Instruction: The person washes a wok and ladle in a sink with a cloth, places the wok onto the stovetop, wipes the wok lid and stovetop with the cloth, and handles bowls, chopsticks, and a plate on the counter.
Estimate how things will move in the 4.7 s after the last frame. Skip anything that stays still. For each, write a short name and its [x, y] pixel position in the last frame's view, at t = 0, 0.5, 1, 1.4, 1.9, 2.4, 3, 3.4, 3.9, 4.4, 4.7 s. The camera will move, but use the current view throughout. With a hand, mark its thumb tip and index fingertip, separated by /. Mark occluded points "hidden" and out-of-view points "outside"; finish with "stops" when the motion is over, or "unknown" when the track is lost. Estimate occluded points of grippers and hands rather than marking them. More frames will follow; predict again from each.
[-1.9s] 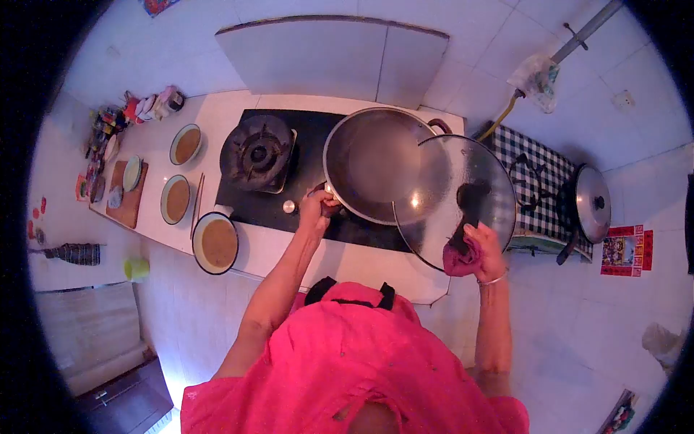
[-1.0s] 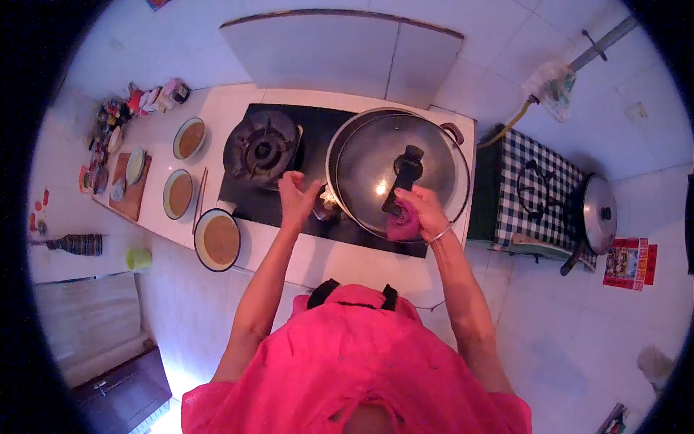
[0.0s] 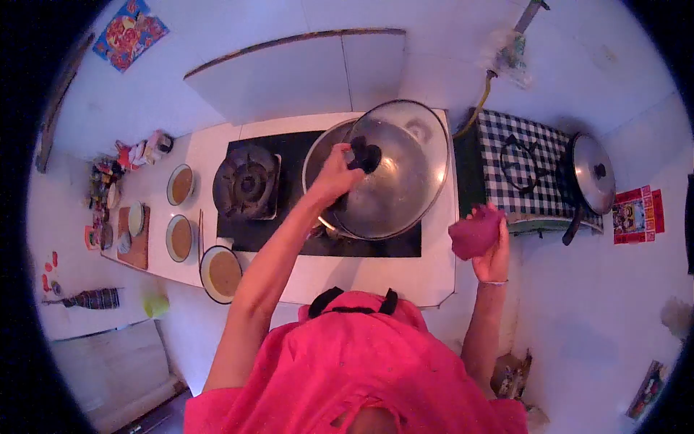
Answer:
glass wok lid with black handle: [387, 169] [353, 176] [357, 184] [338, 178] [347, 192] [349, 194] [327, 183] [337, 169] [388, 158] [381, 170] [370, 179]
magenta cleaning cloth: [474, 234] [341, 188] [317, 210] [337, 274] [349, 133] [361, 117] [368, 122] [379, 262] [446, 218] [457, 236] [453, 230]
left hand: [362, 174]/[349, 147] [331, 186]/[346, 194] [334, 201]/[349, 188] [321, 196]/[328, 193] [317, 211]/[339, 203] [323, 203]/[337, 208] [309, 201]/[324, 199] [320, 184]/[329, 179] [351, 169]/[354, 144] [366, 175]/[365, 144] [363, 183]/[365, 157]
right hand: [506, 221]/[490, 204] [359, 185]/[338, 153] [339, 212]/[304, 178] [347, 275]/[331, 248] [341, 171]/[348, 134] [361, 147]/[357, 120] [372, 130]/[369, 112] [380, 239]/[386, 235] [414, 213]/[419, 189] [466, 211]/[454, 211] [466, 207]/[451, 208]

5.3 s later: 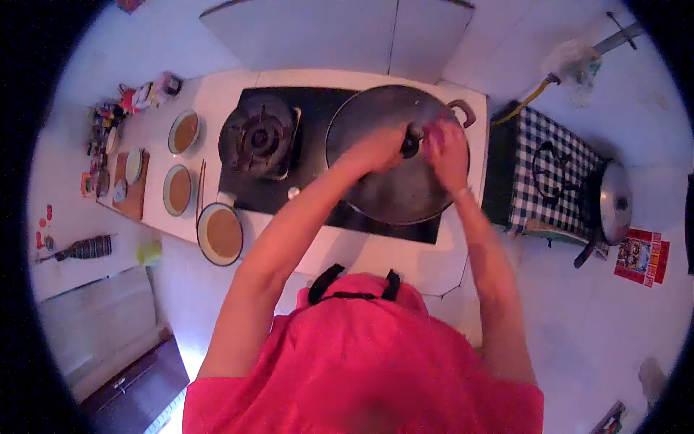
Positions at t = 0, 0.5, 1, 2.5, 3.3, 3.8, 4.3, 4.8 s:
glass wok lid with black handle: [398, 155] [400, 152] [402, 146] [427, 147] stops
magenta cleaning cloth: [433, 141] [452, 174] [361, 233] [311, 218] [294, 183] [298, 158] [290, 180] [301, 186]
large dark-rimmed enamel bowl of soup: [220, 233] [220, 233] [220, 233] [220, 233] [220, 233] [220, 233] [217, 245] [213, 251]
left hand: [398, 155]/[402, 129] [401, 158]/[410, 130] [401, 152]/[405, 130] [245, 294]/[243, 284] [232, 288]/[233, 281] [214, 279]/[217, 277] [208, 265]/[205, 253] [205, 271]/[202, 258]
right hand: [431, 137]/[440, 121] [452, 175]/[458, 158] [369, 244]/[363, 228] [310, 224]/[307, 209] [292, 188]/[300, 176] [294, 168]/[303, 156] [287, 188]/[288, 177] [297, 193]/[298, 181]

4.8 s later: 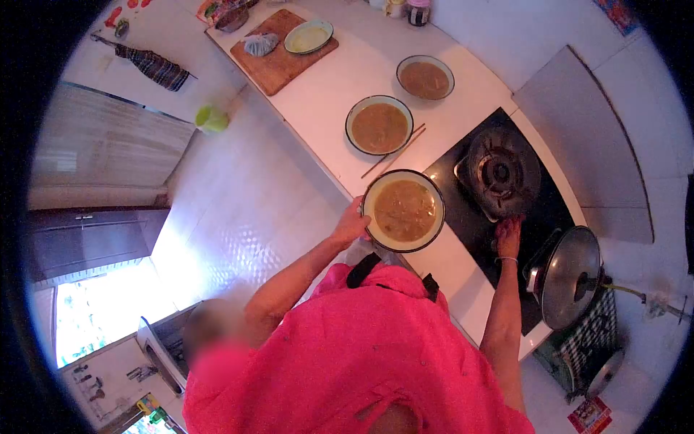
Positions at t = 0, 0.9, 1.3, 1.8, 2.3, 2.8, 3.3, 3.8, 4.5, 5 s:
magenta cleaning cloth: [509, 224] [513, 220] [528, 207] [558, 176] [568, 171] [542, 212] [527, 222] [508, 243] [450, 158] [483, 204]
large dark-rimmed enamel bowl of soup: [403, 210] [354, 68] [371, 55] stops
left hand: [368, 220]/[369, 199] [330, 80]/[328, 69] [360, 65]/[363, 63] [366, 66]/[367, 65] [367, 66]/[367, 69] [334, 88]/[334, 90] [331, 112]/[336, 113] [326, 146]/[329, 145] [317, 185]/[321, 185] [320, 198]/[324, 199]
right hand: [502, 226]/[507, 217] [506, 224]/[518, 212] [522, 205]/[537, 196] [549, 182]/[559, 174] [562, 170]/[572, 170] [534, 210]/[546, 212] [519, 229]/[533, 222] [496, 246]/[510, 240] [446, 166]/[455, 151] [473, 208]/[487, 199]

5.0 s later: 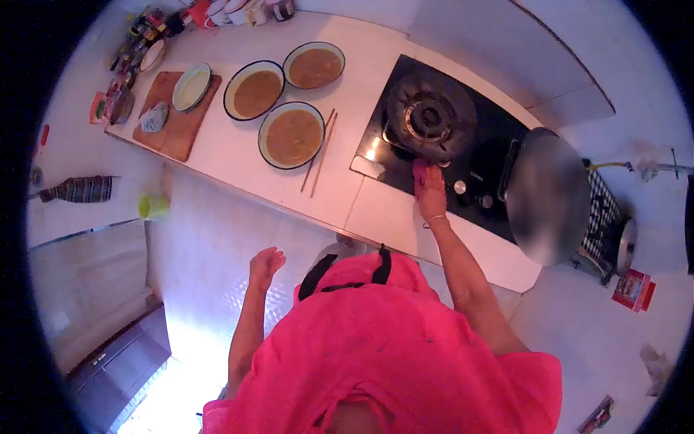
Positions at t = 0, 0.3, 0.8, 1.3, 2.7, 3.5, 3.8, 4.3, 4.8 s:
magenta cleaning cloth: [424, 173] [381, 157] [374, 180] [360, 160] [430, 49] [520, 114] [517, 127] [504, 106] [502, 148]
left hand: [269, 251]/[275, 248] [269, 270]/[275, 267] [278, 255]/[283, 252] [293, 240]/[297, 234] [428, 55]/[441, 47] [510, 111]/[519, 120] [518, 132]/[522, 143] [508, 104]/[511, 110] [508, 150]/[507, 149]
right hand: [415, 183]/[425, 166] [368, 166]/[377, 148] [400, 181]/[403, 169] [357, 175]/[363, 152] [471, 188]/[472, 176] [487, 196]/[484, 181] [491, 197]/[494, 179] [501, 224]/[503, 209] [494, 246]/[498, 232]

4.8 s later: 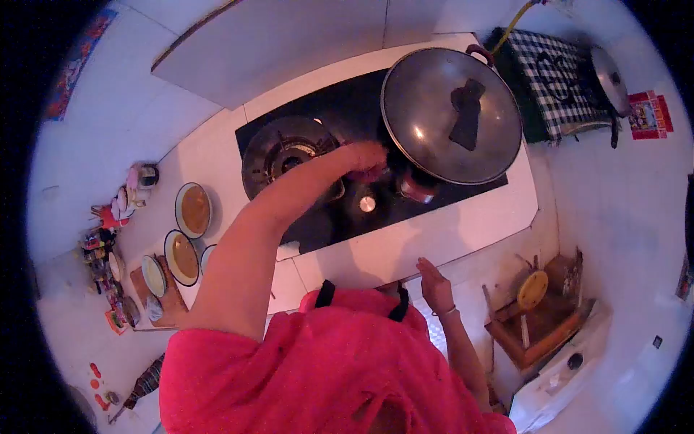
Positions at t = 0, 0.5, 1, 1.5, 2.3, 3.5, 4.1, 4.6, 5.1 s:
magenta cleaning cloth: [370, 169] [365, 208] [344, 232] [329, 246] [473, 215] [475, 35] [543, 182] [483, 262] [398, 317]
left hand: [374, 171]/[374, 168] [366, 203]/[369, 197] [346, 234]/[343, 215] [334, 259]/[338, 237] [461, 234]/[462, 213] [441, 255]/[438, 228] [446, 273]/[440, 259] [409, 375]/[400, 367] [347, 369]/[333, 366]
right hand: [427, 277]/[420, 265] [425, 302]/[421, 291] [423, 302]/[418, 290] [406, 294]/[401, 282] [476, 216]/[477, 201] [475, 43]/[471, 37] [530, 177]/[530, 159] [481, 267]/[481, 253] [406, 314]/[394, 307]

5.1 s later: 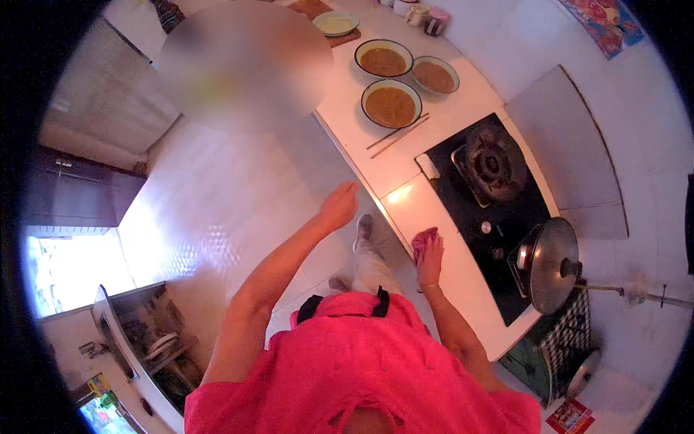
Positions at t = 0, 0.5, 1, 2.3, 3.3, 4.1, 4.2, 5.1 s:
magenta cleaning cloth: [424, 243] [391, 194] [399, 188] [336, 133] [349, 128] [349, 128] [349, 128] [332, 120]
pair of wooden chopsticks: [398, 135] [415, 117] [417, 127] [301, 73] [354, 28] [389, 35] [394, 38] [368, 45]
pale green enamel plate: [335, 23] [335, 23] [335, 23] [335, 23] [335, 23] [346, 11] [348, 11] [280, 45]
left hand: [355, 203]/[355, 185] [388, 138]/[389, 127] [392, 143]/[390, 139] [279, 90]/[283, 88] [341, 26]/[344, 30] [331, 15]/[333, 16] [332, 15]/[332, 16] [259, 51]/[258, 51]
right hand: [421, 252]/[430, 236] [407, 179]/[404, 158] [415, 160]/[411, 141] [329, 106]/[328, 95] [353, 25]/[353, 22] [383, 41]/[381, 34] [387, 46]/[385, 38] [316, 77]/[318, 72]

